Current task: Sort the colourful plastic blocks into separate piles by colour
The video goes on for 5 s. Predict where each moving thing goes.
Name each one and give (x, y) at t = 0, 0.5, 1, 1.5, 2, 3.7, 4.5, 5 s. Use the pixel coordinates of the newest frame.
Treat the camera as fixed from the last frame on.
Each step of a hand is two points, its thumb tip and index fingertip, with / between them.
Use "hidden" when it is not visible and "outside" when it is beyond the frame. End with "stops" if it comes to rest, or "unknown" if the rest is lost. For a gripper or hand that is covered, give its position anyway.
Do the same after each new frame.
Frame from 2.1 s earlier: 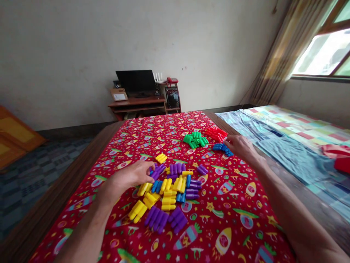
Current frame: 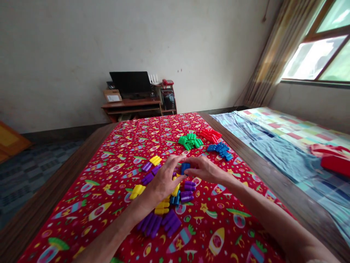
blue block: (185, 168) (227, 153) hidden hidden hidden hidden hidden hidden
blue block: (175, 199) (175, 199) (175, 199) (176, 201) (226, 138) hidden hidden hidden
purple block: (196, 171) (196, 171) (196, 171) (196, 171) (196, 171) (196, 171) (191, 177) (187, 181)
left hand: (184, 173)/(186, 157) (172, 203)/(178, 197) (175, 183)/(176, 183) (149, 188)/(157, 183) (153, 178)/(160, 175) (160, 166)/(164, 160) (174, 182)/(178, 175) (172, 180)/(174, 171)
right hand: (185, 169)/(183, 167) (228, 146)/(231, 148) (210, 149)/(213, 156) (177, 207)/(173, 199) (223, 142)/(223, 137) unknown

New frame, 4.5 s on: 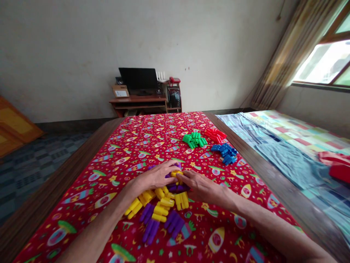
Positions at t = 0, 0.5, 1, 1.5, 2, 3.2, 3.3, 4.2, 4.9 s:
purple block: (194, 175) (190, 178) (191, 167) (196, 159) (196, 160) (196, 160) (196, 160) hidden hidden
purple block: (171, 168) (169, 170) (166, 169) (165, 170) (172, 166) (203, 156) (203, 155) hidden hidden
purple block: (191, 192) (191, 192) (191, 192) (191, 192) (191, 192) (191, 192) (191, 192) (198, 161) (195, 161)
left hand: (177, 178)/(181, 172) (175, 176)/(177, 168) (169, 170)/(172, 169) (165, 171)/(165, 168) (170, 167)/(172, 165) (157, 169)/(157, 166) (157, 170)/(159, 165) (169, 179)/(173, 177) (171, 175)/(171, 179)
right hand: (187, 190)/(176, 179) (189, 188)/(181, 180) (194, 169)/(195, 174) (196, 169)/(194, 170) (199, 163)/(201, 166) (205, 160)/(214, 165) (204, 159)/(212, 164) (193, 166)/(192, 165) (180, 190)/(175, 179)

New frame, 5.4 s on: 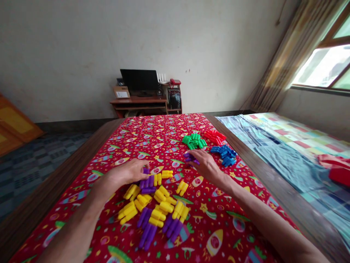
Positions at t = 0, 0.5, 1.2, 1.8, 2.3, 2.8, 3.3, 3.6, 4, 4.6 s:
purple block: (147, 182) (158, 172) (198, 163) hidden hidden hidden hidden hidden hidden hidden
purple block: (148, 191) (148, 191) (148, 191) (172, 169) (184, 175) (203, 151) hidden hidden hidden hidden
purple block: (172, 228) (172, 228) (172, 228) (172, 228) (172, 228) (172, 228) (172, 228) (172, 228) (171, 193) (166, 188)
purple block: (148, 237) (148, 237) (148, 237) (148, 237) (148, 237) (148, 237) (148, 237) (148, 239) (153, 214) (157, 191)
purple block: hidden hidden hidden (136, 180) (136, 180) (136, 180) (136, 180) (136, 180) (132, 174) (132, 173)
yellow block: (180, 212) (180, 212) (180, 212) (180, 212) (180, 212) (180, 212) (180, 212) (180, 212) (182, 193) hidden
yellow block: (167, 174) (167, 174) (167, 174) (167, 174) (167, 174) (167, 174) (167, 174) (167, 174) (170, 167) (169, 163)
yellow block: (157, 180) (157, 180) (157, 180) (157, 180) (157, 180) (157, 180) (157, 180) (157, 180) (160, 167) hidden
yellow block: hidden hidden hidden hidden (149, 181) (149, 181) (149, 181) (149, 181) (150, 169) hidden
yellow block: (132, 192) (132, 192) (132, 192) (132, 192) (132, 192) (132, 192) (132, 192) (132, 192) (132, 183) hidden
yellow block: (127, 213) (127, 213) (127, 213) (127, 213) (127, 213) (127, 213) (127, 213) (127, 213) (128, 198) hidden
left hand: (147, 175)/(147, 172) (159, 173)/(165, 166) (161, 168)/(164, 158) (178, 171)/(176, 154) (188, 182)/(187, 159) (183, 185)/(183, 163) (173, 197)/(179, 181) (154, 248)/(170, 208) (167, 192)/(178, 180) (159, 178)/(161, 168)
right hand: (189, 164)/(187, 159) (197, 153)/(196, 157) (201, 164)/(200, 166) (186, 176)/(181, 168) (184, 182)/(180, 176) (203, 154)/(202, 153) (212, 159)/(211, 162) (211, 155)/(210, 158) (207, 158)/(206, 161) (169, 209)/(168, 199)

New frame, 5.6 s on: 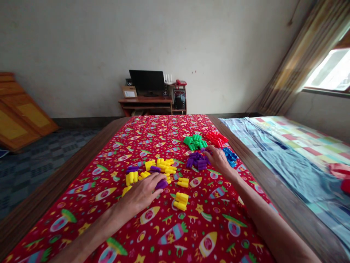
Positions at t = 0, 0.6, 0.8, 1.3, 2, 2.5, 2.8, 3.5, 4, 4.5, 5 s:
purple block: (161, 185) (171, 182) (196, 159) (201, 163) hidden hidden hidden hidden hidden hidden hidden
yellow block: (181, 201) (181, 201) (181, 201) (176, 189) (221, 179) (226, 182) stops
yellow block: (183, 183) (183, 183) (183, 183) (183, 183) (183, 183) (177, 187) (187, 199) (217, 179) (217, 180) hidden hidden
yellow block: (170, 170) (170, 170) (170, 170) (170, 170) (170, 170) (170, 170) (170, 170) (186, 183) (187, 191) (210, 182) hidden
yellow block: hidden hidden hidden hidden hidden (170, 170) (170, 170) (170, 170) (176, 175) (182, 180) (202, 187)
yellow block: hidden hidden hidden hidden hidden hidden hidden hidden hidden (162, 169) (171, 180)
left hand: (160, 188)/(166, 178) (174, 185)/(175, 178) (178, 194)/(181, 182) (175, 186)/(177, 184) (164, 186)/(174, 179) (176, 190)/(174, 174) (184, 196)/(185, 189) (182, 184)/(189, 181) (174, 178)/(179, 173) (179, 182)/(184, 178) (177, 179)/(182, 171)
right hand: (204, 152)/(203, 151) (175, 184)/(171, 182) (194, 163)/(193, 164) (205, 158)/(203, 162) (220, 177)/(219, 178) (180, 193)/(175, 191) (195, 196)/(190, 193) (221, 177)/(218, 178) (186, 192)/(186, 190) (208, 183)/(206, 185) (200, 187)/(196, 185)

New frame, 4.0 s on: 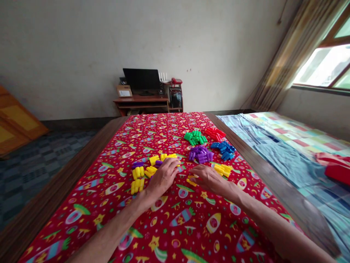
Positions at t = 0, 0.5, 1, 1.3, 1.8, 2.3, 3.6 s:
yellow block: (192, 180) (211, 172) hidden hidden hidden hidden hidden
yellow block: (180, 167) (186, 171) (205, 176) (219, 176) (218, 172) hidden hidden
yellow block: hidden (166, 163) (176, 171) (183, 177) (196, 188) (220, 173) hidden
yellow block: (164, 157) (164, 157) (164, 157) (164, 157) (164, 157) hidden (172, 167)
left hand: (178, 170)/(183, 165) (183, 174)/(187, 169) (181, 171)/(186, 163) (169, 164)/(174, 160) (200, 182)/(194, 167) (176, 161)/(179, 155) (174, 169)/(175, 162)
right hand: (191, 181)/(190, 180) (210, 173)/(208, 175) (203, 175)/(199, 174) (217, 178)/(213, 177) (199, 189)/(188, 184) (231, 176)/(227, 166) (217, 170)/(217, 170)

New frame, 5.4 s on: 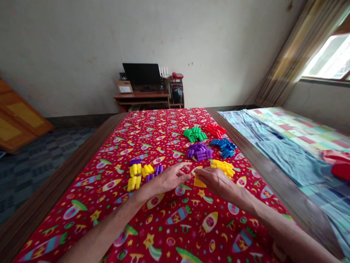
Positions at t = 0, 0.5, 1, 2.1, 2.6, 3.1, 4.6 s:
purple block: (136, 161) (136, 161) (136, 161) (136, 161) (143, 158) (187, 172) (192, 171)
yellow block: (200, 180) (208, 179) stops
yellow block: (148, 170) (148, 170) (149, 165) (221, 169) hidden hidden hidden
yellow block: (135, 169) (135, 169) (135, 169) (135, 169) (140, 164) (181, 179) (227, 166)
left hand: (190, 175)/(190, 163) (143, 170)/(149, 161) (148, 167)/(151, 164) (137, 165)/(137, 159) (146, 163)/(148, 158) (186, 177)/(188, 167) (142, 177)/(147, 166)
right hand: (198, 178)/(195, 180) (204, 174)/(206, 176) (201, 181)/(201, 183) (217, 170)/(215, 170) (214, 164)/(214, 169) (199, 184)/(198, 188) (217, 164)/(218, 170)

